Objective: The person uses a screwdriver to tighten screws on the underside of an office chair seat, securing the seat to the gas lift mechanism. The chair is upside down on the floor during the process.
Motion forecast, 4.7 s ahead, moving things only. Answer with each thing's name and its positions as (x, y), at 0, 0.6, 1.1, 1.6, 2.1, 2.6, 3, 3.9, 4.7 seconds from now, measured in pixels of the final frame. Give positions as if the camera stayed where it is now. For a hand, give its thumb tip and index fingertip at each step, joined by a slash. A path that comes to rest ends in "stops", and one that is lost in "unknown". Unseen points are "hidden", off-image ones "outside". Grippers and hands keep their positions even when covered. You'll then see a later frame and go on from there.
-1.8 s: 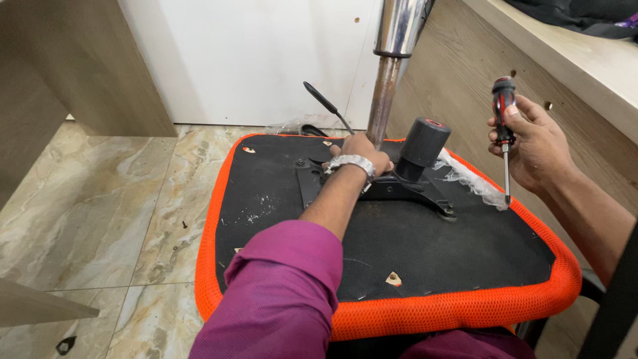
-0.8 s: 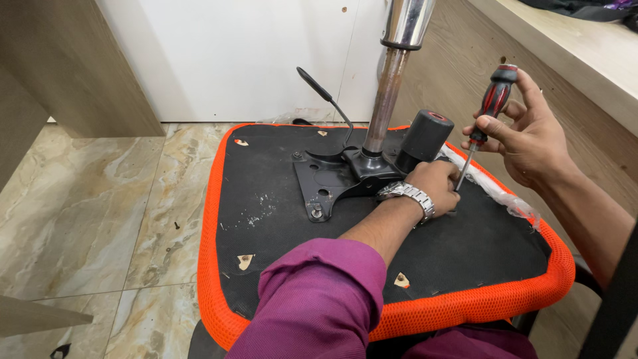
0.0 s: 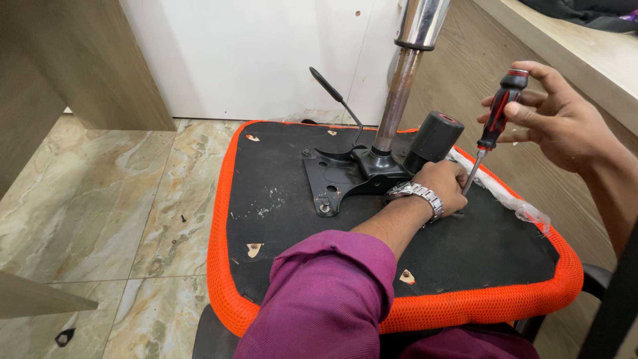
right hand: (510, 114)/(515, 68) (496, 108)/(522, 74) (502, 98)/(514, 70) (511, 97)/(512, 66) (521, 100)/(517, 74) (519, 99)/(512, 80) (528, 99)/(514, 78) (514, 94)/(513, 77) (520, 96)/(514, 73)

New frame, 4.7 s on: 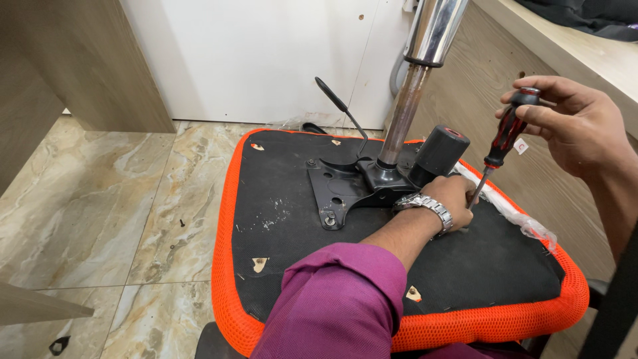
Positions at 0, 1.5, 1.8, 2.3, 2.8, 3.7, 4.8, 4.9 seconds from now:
right hand: (525, 109)/(519, 85) (523, 113)/(523, 94) (534, 111)/(527, 88) (525, 110)/(519, 87) (529, 117)/(521, 89) (513, 119)/(515, 87) (519, 115)/(519, 92) (525, 115)/(524, 88)

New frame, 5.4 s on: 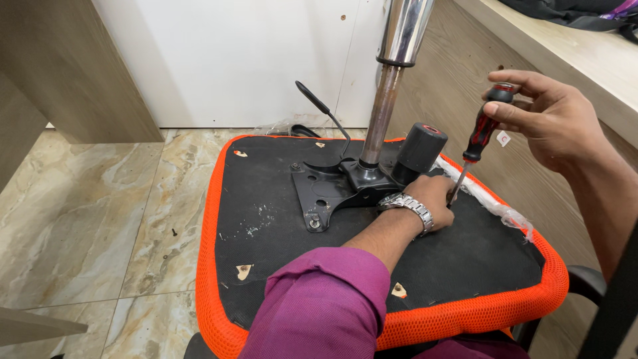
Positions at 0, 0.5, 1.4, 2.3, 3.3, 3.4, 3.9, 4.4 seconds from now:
right hand: (491, 110)/(492, 81) (492, 103)/(489, 87) (506, 101)/(504, 77) (489, 98)/(485, 77) (492, 106)/(501, 74) (494, 103)/(488, 81) (484, 106)/(485, 86) (489, 103)/(489, 88)

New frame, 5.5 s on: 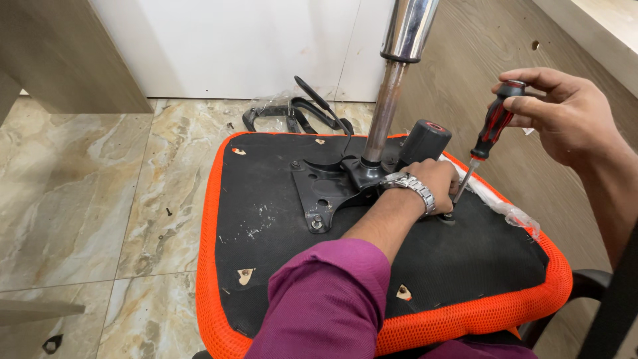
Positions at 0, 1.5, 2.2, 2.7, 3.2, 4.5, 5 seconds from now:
left hand: (446, 209)/(449, 195) (448, 204)/(456, 195) (464, 196)/(468, 186) (466, 189)/(475, 176) (467, 191)/(476, 179) (461, 199)/(463, 188) (464, 183)/(471, 170)
right hand: (511, 103)/(504, 80) (505, 99)/(507, 81) (507, 99)/(511, 85) (511, 103)/(516, 79) (508, 116)/(511, 82) (512, 105)/(510, 80) (517, 106)/(514, 81)

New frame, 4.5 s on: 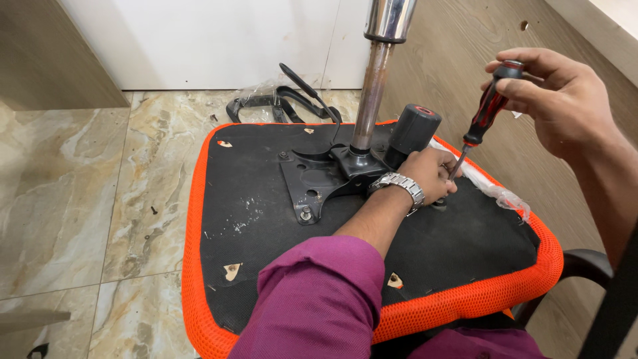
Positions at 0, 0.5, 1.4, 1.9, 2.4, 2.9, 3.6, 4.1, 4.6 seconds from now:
left hand: (455, 187)/(456, 176) (457, 171)/(465, 157) (458, 172)/(460, 162) (458, 176)/(462, 166) (461, 179)/(458, 167) (454, 175)/(461, 164) (455, 175)/(462, 163) (457, 177)/(462, 166) (459, 183)/(460, 169)
right hand: (506, 88)/(503, 62) (511, 89)/(508, 62) (496, 80)/(513, 63) (496, 78)/(509, 62) (500, 74)/(506, 56) (499, 79)/(507, 58) (491, 82)/(504, 58) (497, 83)/(505, 60) (491, 79)/(493, 56)

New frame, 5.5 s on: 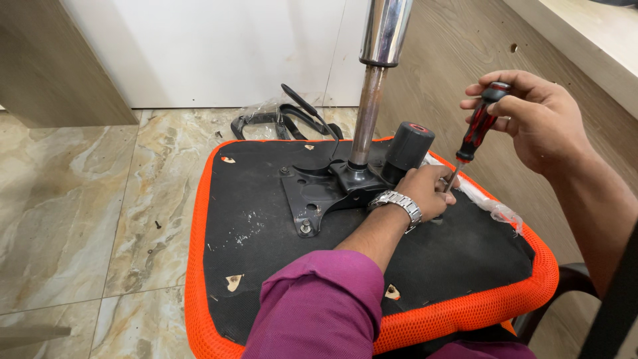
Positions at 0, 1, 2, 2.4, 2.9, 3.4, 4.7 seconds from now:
red and black screwdriver: (473, 139) (478, 134) (481, 134) (482, 134) (482, 132) (482, 132) (485, 136)
right hand: (496, 105)/(484, 81) (496, 102)/(487, 77) (491, 99)/(497, 82) (488, 96)/(504, 79) (495, 91)/(503, 78) (503, 89)/(504, 75) (518, 95)/(518, 81)

